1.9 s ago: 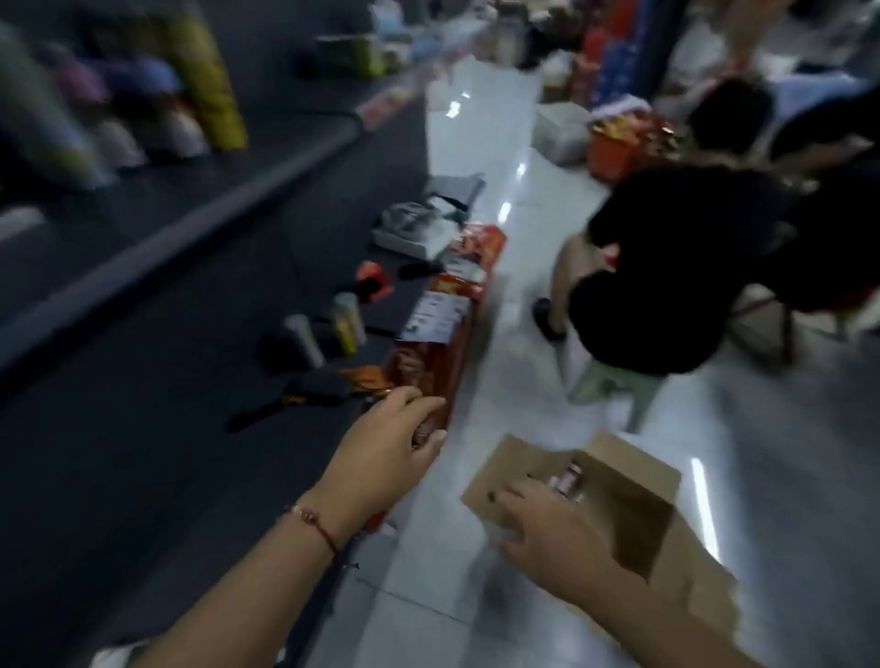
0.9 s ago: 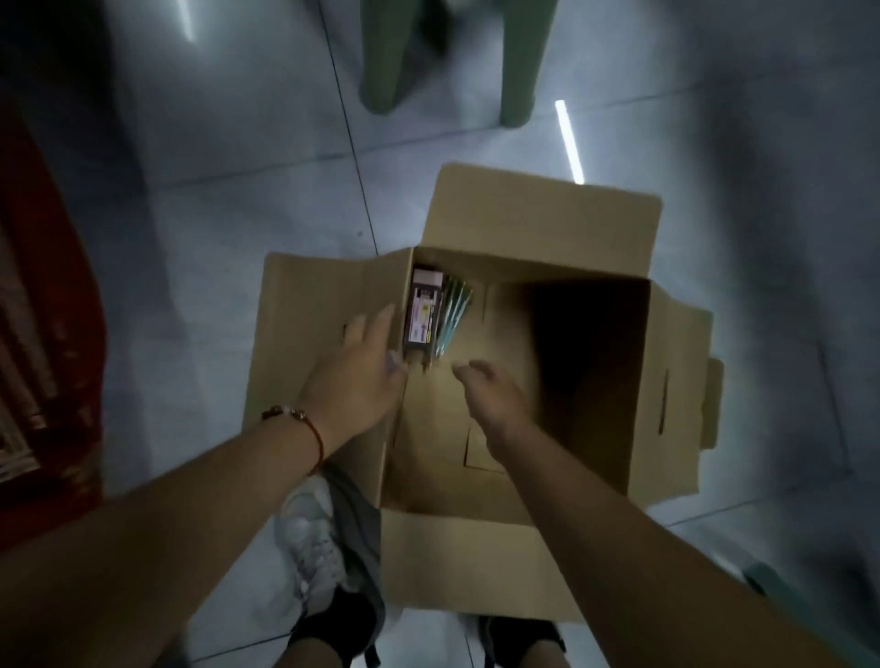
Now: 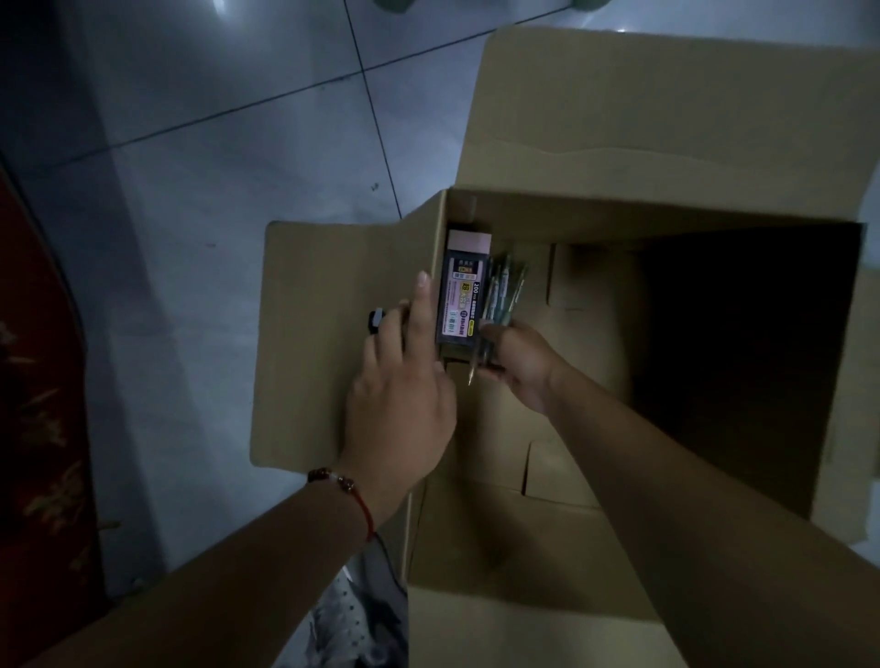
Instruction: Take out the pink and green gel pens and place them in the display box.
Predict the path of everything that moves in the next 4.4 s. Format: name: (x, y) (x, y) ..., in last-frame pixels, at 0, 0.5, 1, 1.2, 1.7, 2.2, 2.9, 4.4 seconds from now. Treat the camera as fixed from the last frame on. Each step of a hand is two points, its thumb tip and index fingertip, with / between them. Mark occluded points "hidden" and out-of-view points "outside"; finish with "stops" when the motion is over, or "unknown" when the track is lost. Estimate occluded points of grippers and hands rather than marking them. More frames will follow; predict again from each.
green gel pen: (514, 296) (551, 353) hidden hidden hidden hidden hidden hidden
teal gel pen: (495, 306) (528, 381) hidden hidden hidden hidden hidden hidden
left hand: (444, 364)/(421, 271) (502, 355)/(441, 266) unknown
right hand: (485, 327)/(474, 327) (511, 407)/(496, 399) unknown

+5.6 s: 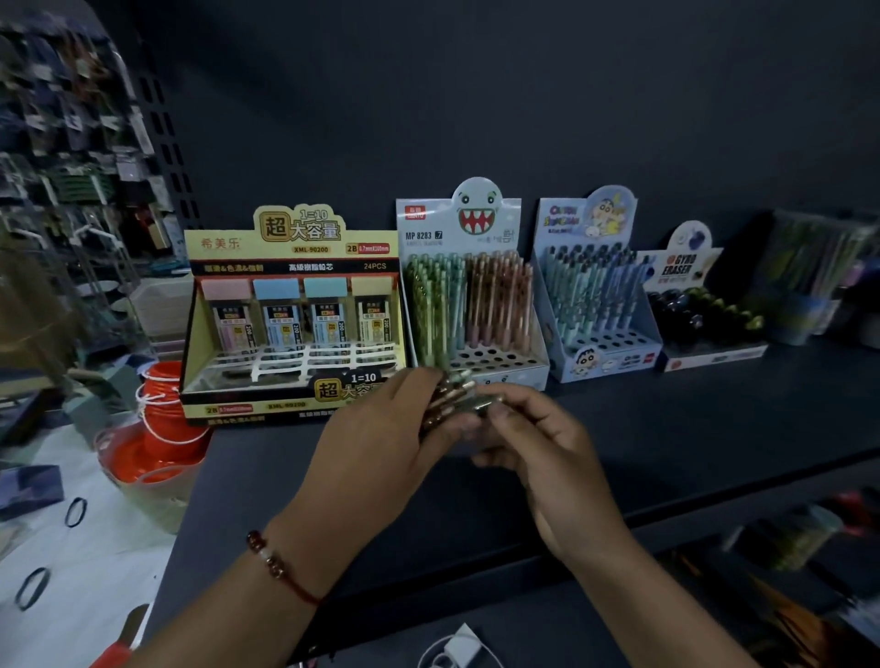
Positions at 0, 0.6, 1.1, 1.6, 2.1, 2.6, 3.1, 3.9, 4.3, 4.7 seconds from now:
teal gel pen: (470, 405) (542, 331) (489, 313) (477, 310) (470, 311) (470, 310) hidden hidden hidden hidden
pink gel pen: hidden hidden hidden hidden hidden hidden (450, 396) (475, 402) (528, 359) (521, 315)
teal gel pen: (447, 394) (437, 399) (434, 399) (436, 405) (434, 384) (434, 391) (441, 402) (452, 397) (442, 396) (447, 412)
left hand: (474, 413)/(446, 385) (466, 418)/(452, 367) (458, 421)/(454, 359) (445, 426)/(456, 369) (443, 403)/(438, 337) (449, 408)/(444, 331) (445, 424)/(461, 359) (445, 411)/(458, 368) (446, 414)/(454, 353) (456, 424)/(466, 365)
right hand: (494, 405)/(474, 393) (591, 308)/(592, 293) (505, 291)/(502, 258) (484, 288)/(487, 261) (476, 296)/(471, 270) (477, 311)/(474, 269) (434, 416)/(426, 411) (485, 402)/(470, 383) (579, 308)/(582, 332) (549, 277)/(556, 278)

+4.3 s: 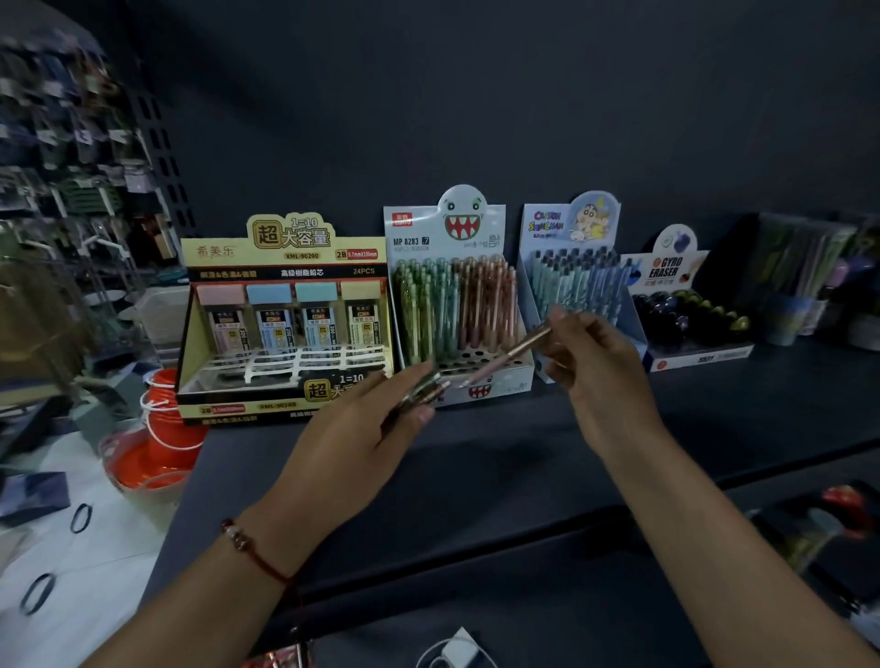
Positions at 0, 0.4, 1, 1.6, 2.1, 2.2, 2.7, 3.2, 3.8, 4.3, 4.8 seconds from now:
pink gel pen: (506, 358) (501, 316) (468, 320) hidden hidden hidden hidden hidden hidden hidden hidden
pink gel pen: hidden hidden hidden (429, 390) (441, 406) (455, 402) (540, 331) (498, 318) (482, 318) hidden hidden
teal gel pen: (422, 394) (427, 409) (424, 412) (419, 400) (422, 412) (423, 408) (423, 405) (420, 408) (423, 409) (427, 412) (501, 374)
left hand: (425, 411)/(434, 353) (434, 421)/(446, 364) (434, 417)/(442, 365) (431, 414)/(443, 358) (444, 424)/(453, 369) (440, 419)/(447, 369) (432, 411)/(439, 387) (433, 412)/(431, 393) (428, 416)/(434, 396) (430, 425)/(437, 399) (458, 441)/(455, 391)
right hand: (555, 308)/(557, 331) (528, 279)/(534, 280) (466, 296)/(473, 286) (454, 368)/(447, 356) (450, 399)/(452, 397) (474, 384)/(476, 390) (596, 297)/(592, 303) (503, 296)/(507, 288) (475, 287)/(493, 267) (454, 419)/(442, 388) (543, 332)/(537, 312)

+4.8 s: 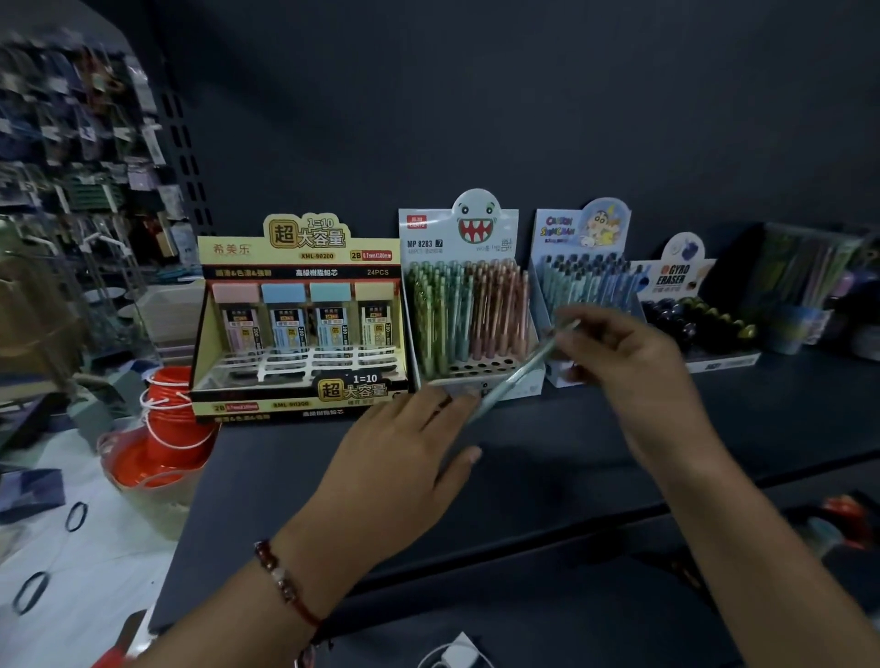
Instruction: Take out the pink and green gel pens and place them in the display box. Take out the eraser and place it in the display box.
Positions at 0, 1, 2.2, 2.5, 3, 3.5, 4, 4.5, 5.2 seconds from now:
teal gel pen: (517, 376) (460, 316) hidden hidden hidden hidden hidden hidden hidden
left hand: (474, 442)/(470, 393) (496, 477)/(505, 425) outside outside outside outside outside unknown
right hand: (560, 335)/(555, 316) (465, 307)/(458, 266) outside outside outside outside outside unknown

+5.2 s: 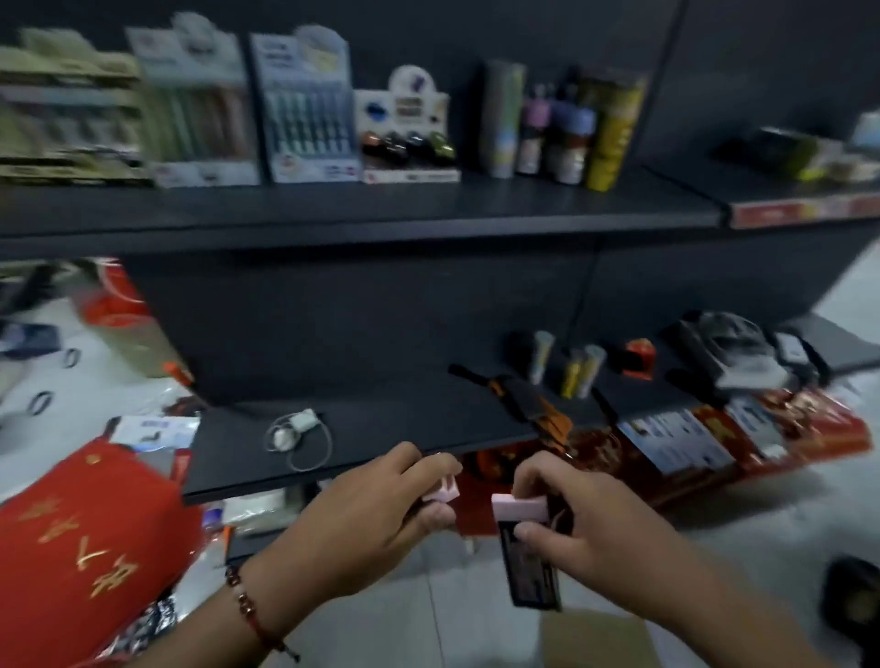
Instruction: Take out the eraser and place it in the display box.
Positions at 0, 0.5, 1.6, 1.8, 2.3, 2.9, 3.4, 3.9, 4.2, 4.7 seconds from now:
pink-capped eraser case: (527, 551) (174, 204) (9, 89) (2, 100) (4, 119) outside outside outside hidden hidden
pink-capped eraser case: (440, 492) (43, 229) outside (6, 160) (5, 162) outside outside outside outside outside
pink-capped eraser case: (435, 496) (53, 240) (6, 157) (20, 171) (21, 174) outside outside outside outside outside
left hand: (460, 510)/(471, 459) (67, 249)/(95, 228) (21, 160)/(32, 142) (32, 177)/(43, 158) (30, 180)/(46, 157) outside outside outside outside outside
right hand: (513, 528)/(519, 502) (200, 194)/(185, 173) (17, 74)/(8, 63) (5, 85)/outside (1, 105)/outside outside outside outside outside outside

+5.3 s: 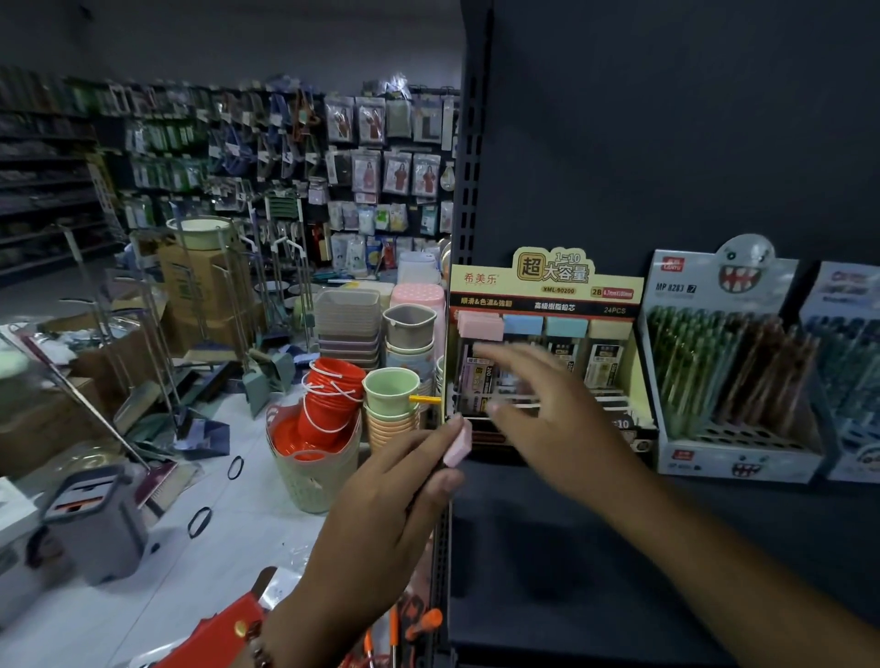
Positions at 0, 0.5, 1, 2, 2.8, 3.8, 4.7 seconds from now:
pink-capped eraser case: (454, 448) (496, 455) (500, 347) (485, 365) hidden hidden hidden
left hand: (451, 463)/(461, 409) (486, 437)/(493, 416) (524, 522)/(527, 449) (635, 563)/(633, 503) unknown
right hand: (489, 394)/(471, 334) (516, 447)/(499, 400) (525, 314)/(512, 280) (627, 401)/(617, 349) unknown

